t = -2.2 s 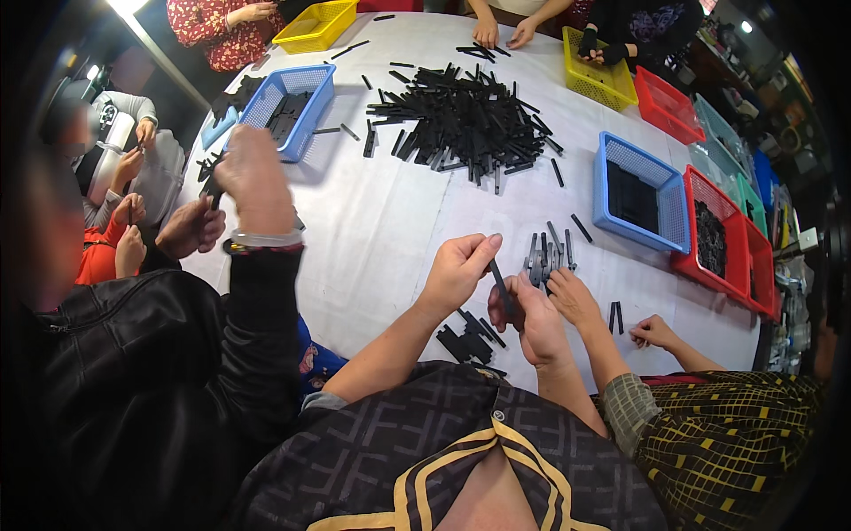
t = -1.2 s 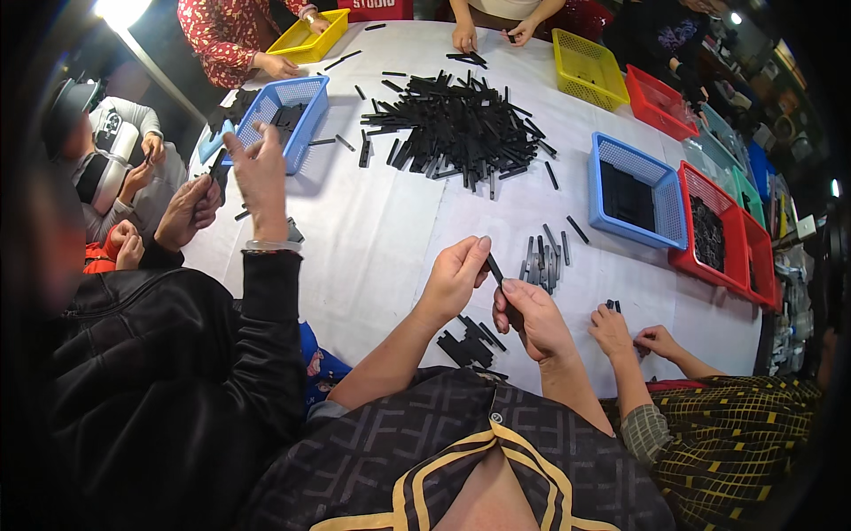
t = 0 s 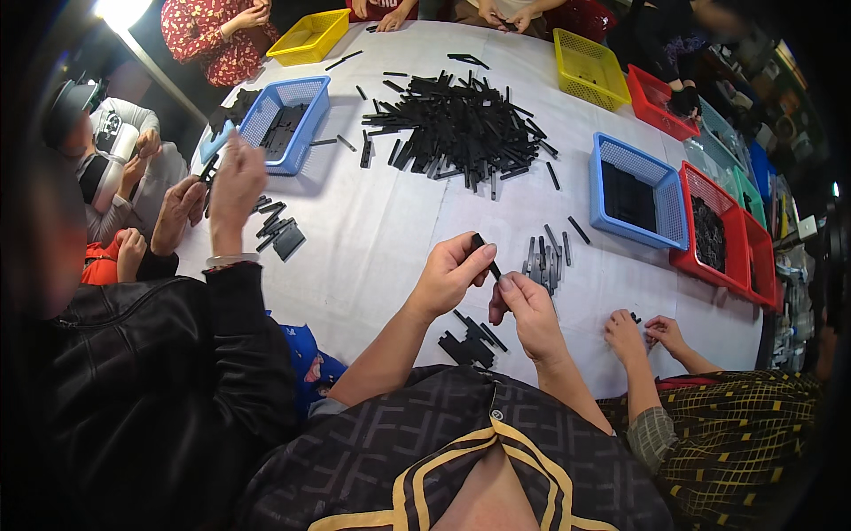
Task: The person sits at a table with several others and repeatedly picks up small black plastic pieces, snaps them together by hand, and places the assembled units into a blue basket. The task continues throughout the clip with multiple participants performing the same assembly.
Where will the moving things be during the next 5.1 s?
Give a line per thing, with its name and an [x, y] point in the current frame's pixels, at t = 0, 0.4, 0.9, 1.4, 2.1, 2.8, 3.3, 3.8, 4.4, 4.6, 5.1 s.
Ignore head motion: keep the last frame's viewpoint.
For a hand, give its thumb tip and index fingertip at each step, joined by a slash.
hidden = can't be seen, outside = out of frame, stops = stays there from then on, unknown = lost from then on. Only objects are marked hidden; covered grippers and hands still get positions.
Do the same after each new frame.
black plastic strip: [489, 260] [507, 268] [513, 269] [512, 270] [595, 288] [584, 283] stops
black plastic strip: hidden hidden hidden hidden hidden [483, 174] [481, 206] [511, 274] [501, 266] [503, 279] [499, 279]
left hand: [489, 244]/[487, 262] [496, 252]/[492, 263] [511, 278]/[505, 273] [517, 278]/[510, 280] [489, 274]/[485, 260] [492, 195]/[481, 192] [477, 221]/[474, 224] [505, 282]/[499, 274] [509, 267]/[505, 280] [500, 250]/[499, 270] [489, 245]/[494, 268]
right hand: [505, 280]/[495, 301] [514, 292]/[520, 291] [512, 296]/[509, 300] [517, 294]/[509, 306] [593, 298]/[593, 301] [585, 300]/[591, 296] [585, 296]/[591, 293] [527, 267]/[516, 273] [509, 289]/[500, 309] [508, 294]/[502, 316] [511, 282]/[502, 305]

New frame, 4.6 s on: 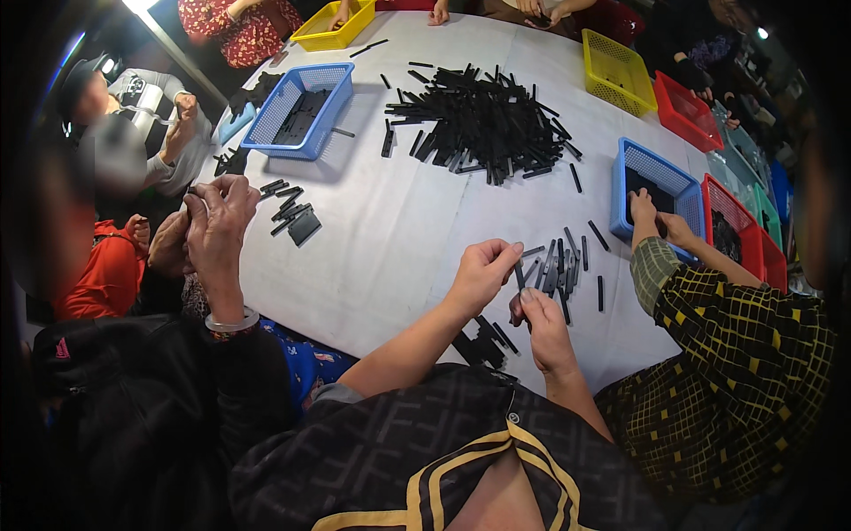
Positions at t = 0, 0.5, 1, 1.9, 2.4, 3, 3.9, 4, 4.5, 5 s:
black plastic strip: [520, 279] [516, 278] [507, 315] [486, 325] [506, 286] [513, 289] [458, 307] [457, 309] [534, 311] [525, 323]
left hand: [519, 249]/[516, 269] [508, 242]/[512, 267] [546, 202]/[552, 189] [567, 222]/[571, 197] [465, 192]/[476, 205] [498, 233]/[498, 245] [590, 322]/[597, 285] [585, 310]/[589, 277] [520, 264]/[512, 259] [526, 303]/[524, 304]
right hand: [524, 294]/[516, 317] [528, 282]/[517, 305] [509, 281]/[504, 304] [483, 298]/[488, 329] [518, 286]/[520, 314] [524, 286]/[522, 313] [486, 312]/[489, 339] [489, 314]/[492, 341] [543, 302]/[541, 330] [536, 306]/[525, 328]

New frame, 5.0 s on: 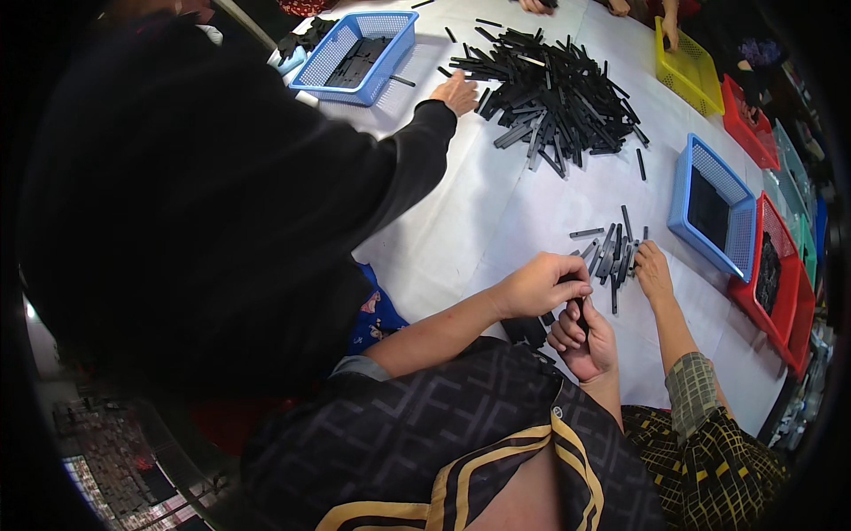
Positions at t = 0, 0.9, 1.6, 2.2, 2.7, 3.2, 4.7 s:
black plastic strip: [580, 312] [559, 275] [563, 282] [562, 292] [559, 294] [560, 297] [650, 295]
left hand: [585, 292]/[582, 292] [552, 274]/[551, 266] [550, 284]/[551, 268] [555, 267]/[551, 277] [556, 257]/[553, 279] [563, 273]/[557, 275] [510, 201]/[504, 193]
right hand: [592, 295]/[579, 316] [592, 301]/[582, 313] [586, 295]/[561, 295] [580, 295]/[556, 311] [577, 296]/[551, 317] [569, 298]/[556, 316] [578, 265]/[586, 253]

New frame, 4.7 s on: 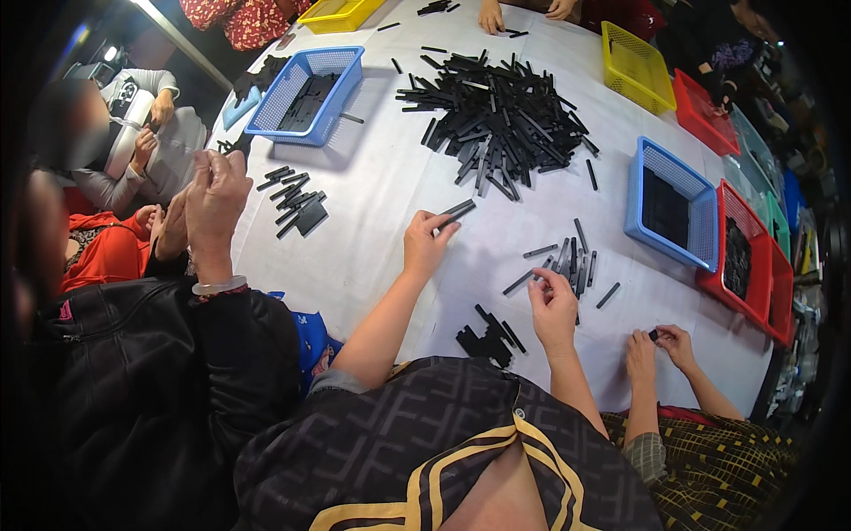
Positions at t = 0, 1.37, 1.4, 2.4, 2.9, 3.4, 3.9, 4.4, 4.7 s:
black plastic strip: [455, 218] [526, 346] [525, 347] [540, 357] [538, 336] [539, 329] [597, 321] [614, 323] [602, 317]
left hand: [459, 230]/[452, 223] [523, 298]/[518, 318] [521, 295]/[517, 318] [534, 300]/[526, 311] [533, 283]/[526, 299] [538, 287]/[527, 301] [476, 251]/[470, 250] [484, 272]/[478, 263] [497, 291]/[494, 268]
right hand: [530, 285]/[538, 272] [545, 332]/[531, 358] [544, 333]/[529, 360] [550, 327]/[540, 356] [559, 323]/[536, 341] [545, 324]/[533, 342] [597, 327]/[588, 343] [609, 330]/[601, 339] [597, 330]/[614, 326]

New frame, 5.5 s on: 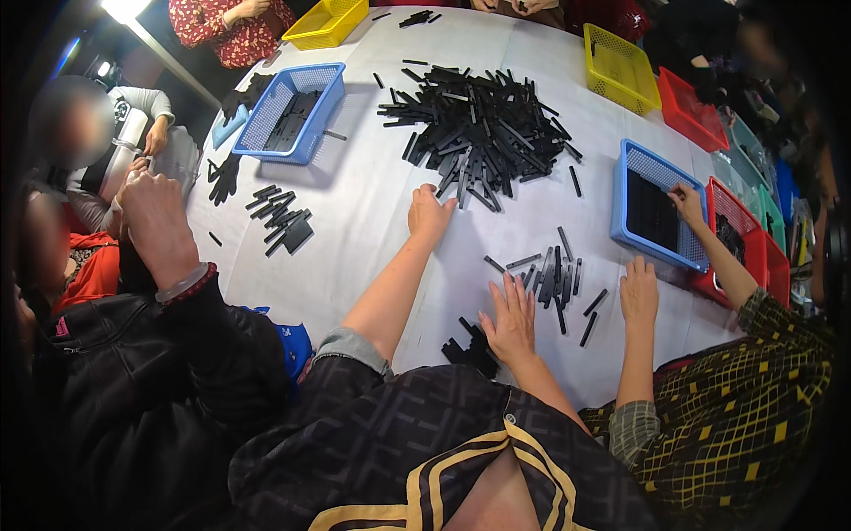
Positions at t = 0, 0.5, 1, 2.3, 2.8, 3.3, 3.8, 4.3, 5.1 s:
black plastic strip: [443, 187] [458, 190] [487, 296] [499, 329] [505, 334] [505, 349] [505, 353] [573, 317] [584, 325]
left hand: [453, 202]/[435, 191] [464, 206]/[451, 201] [484, 295]/[482, 286] [510, 320]/[500, 331] [493, 285]/[497, 325] [514, 302]/[505, 319] [506, 297]/[498, 321] [506, 315]/[492, 317] [488, 273]/[483, 262]
right hand: [486, 315]/[497, 287] [516, 321]/[524, 301] [502, 304]/[507, 304] [526, 345]/[518, 351] [519, 346]/[505, 360] [524, 342]/[504, 361] [520, 335]/[507, 360] [571, 323]/[562, 333] [581, 335]/[587, 334]

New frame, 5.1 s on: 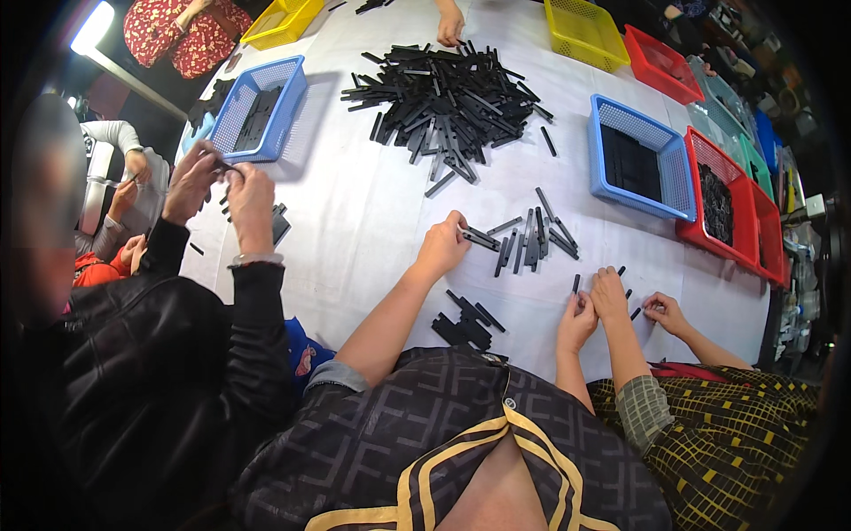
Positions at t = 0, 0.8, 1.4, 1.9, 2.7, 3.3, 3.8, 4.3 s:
black plastic strip: [480, 242] [486, 242] [480, 243] [503, 271] [499, 299] [490, 302] [500, 321] [528, 290]
left hand: [469, 243]/[464, 232] [481, 246]/[478, 233] [477, 249]/[473, 238] [489, 271]/[489, 263] [497, 273]/[503, 280] [494, 272]/[504, 285] [496, 280]/[502, 299] [480, 264]/[480, 261]
right hand: [574, 296]/[580, 295] [576, 298]/[585, 295] [526, 285]/[529, 280] [519, 275]/[511, 286] [509, 311]/[496, 323] [496, 320]/[486, 334] [503, 309]/[493, 325] [533, 303]/[522, 308]

